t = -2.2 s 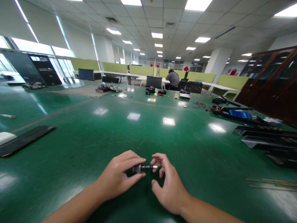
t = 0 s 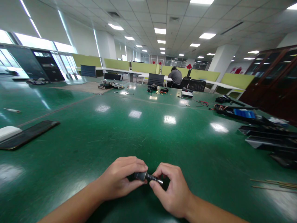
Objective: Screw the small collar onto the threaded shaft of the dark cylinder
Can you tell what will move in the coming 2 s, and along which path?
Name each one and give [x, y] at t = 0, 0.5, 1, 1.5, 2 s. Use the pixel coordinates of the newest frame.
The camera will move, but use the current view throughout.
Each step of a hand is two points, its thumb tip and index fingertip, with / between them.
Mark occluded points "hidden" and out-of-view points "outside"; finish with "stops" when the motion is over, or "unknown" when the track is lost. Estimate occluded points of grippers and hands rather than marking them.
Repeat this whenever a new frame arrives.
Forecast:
dark cylinder with shaft: [143, 176] [142, 173] [140, 170] [139, 169] [138, 168]
small coiled metal collar: [153, 178] [156, 177] [157, 175] [158, 175] [160, 173]
left hand: [143, 181]/[148, 172] [142, 177]/[146, 168] [140, 175]/[143, 165] [139, 173]/[142, 164] [138, 172]/[140, 161]
right hand: [154, 182]/[156, 184] [155, 180]/[157, 183] [156, 179]/[157, 181] [156, 178]/[157, 181] [158, 174]/[162, 180]

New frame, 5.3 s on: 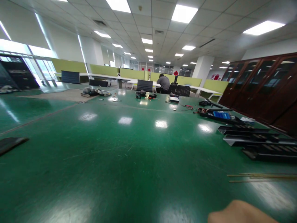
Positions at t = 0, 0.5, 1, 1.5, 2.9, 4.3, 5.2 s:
dark cylinder with shaft: hidden hidden hidden [128, 179] [132, 188] [129, 186] [127, 184]
small coiled metal collar: hidden hidden hidden [135, 180] [141, 188] [139, 187] [142, 184]

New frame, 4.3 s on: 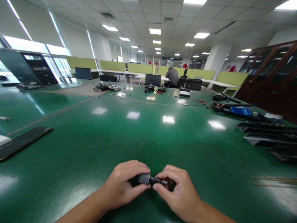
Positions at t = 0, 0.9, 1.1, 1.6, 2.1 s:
dark cylinder with shaft: [147, 179] [145, 177] [145, 177] [143, 174] [143, 173]
small coiled metal collar: [156, 181] [160, 179] [161, 179] [162, 178] [164, 177]
left hand: [146, 185]/[151, 174] [145, 181]/[149, 170] [144, 181]/[149, 171] [143, 179]/[147, 168] [142, 178]/[146, 167]
right hand: [156, 185]/[156, 185] [159, 182]/[158, 183] [160, 182]/[159, 183] [161, 181]/[161, 182] [162, 180]/[163, 182]

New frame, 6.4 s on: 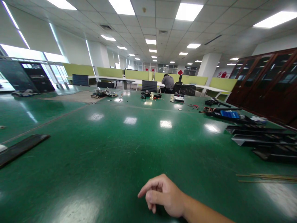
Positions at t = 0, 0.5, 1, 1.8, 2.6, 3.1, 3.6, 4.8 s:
dark cylinder with shaft: hidden [94, 149] [147, 167] [145, 174] [146, 178] [145, 178] [145, 178] [143, 174]
small coiled metal collar: hidden hidden [154, 167] [153, 175] [154, 178] [154, 179] [153, 178] [157, 175]
right hand: [144, 197]/[138, 199] [152, 183]/[149, 182] [163, 177]/[160, 157] [154, 180]/[150, 172] [151, 182]/[151, 182] [152, 181]/[151, 181] [151, 182]/[151, 183] [154, 177]/[155, 179]

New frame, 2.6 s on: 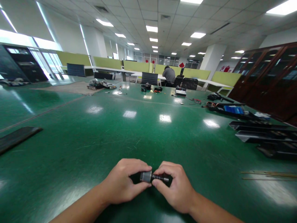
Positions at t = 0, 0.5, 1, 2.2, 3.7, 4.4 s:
dark cylinder with shaft: [149, 177] [148, 178] [148, 178] [146, 174] [142, 167] [142, 167]
small coiled metal collar: [158, 178] [158, 179] [157, 178] [161, 175] [165, 171] [165, 171]
left hand: [148, 184]/[152, 170] [148, 183]/[152, 171] [147, 182]/[153, 172] [145, 177]/[150, 167] [141, 171]/[146, 161] [141, 171]/[146, 161]
right hand: [155, 182]/[154, 182] [156, 181]/[154, 181] [154, 183]/[155, 183] [158, 177]/[159, 179] [160, 171]/[162, 175] [161, 171]/[163, 175]

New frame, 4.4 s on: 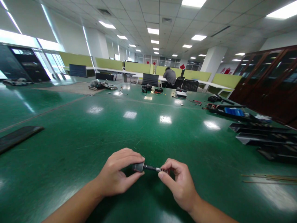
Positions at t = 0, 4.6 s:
dark cylinder with shaft: [141, 167] [99, 144]
left hand: [140, 171]/[145, 161] [107, 146]/[104, 135]
right hand: [160, 171]/[162, 175] [148, 210]/[145, 195]

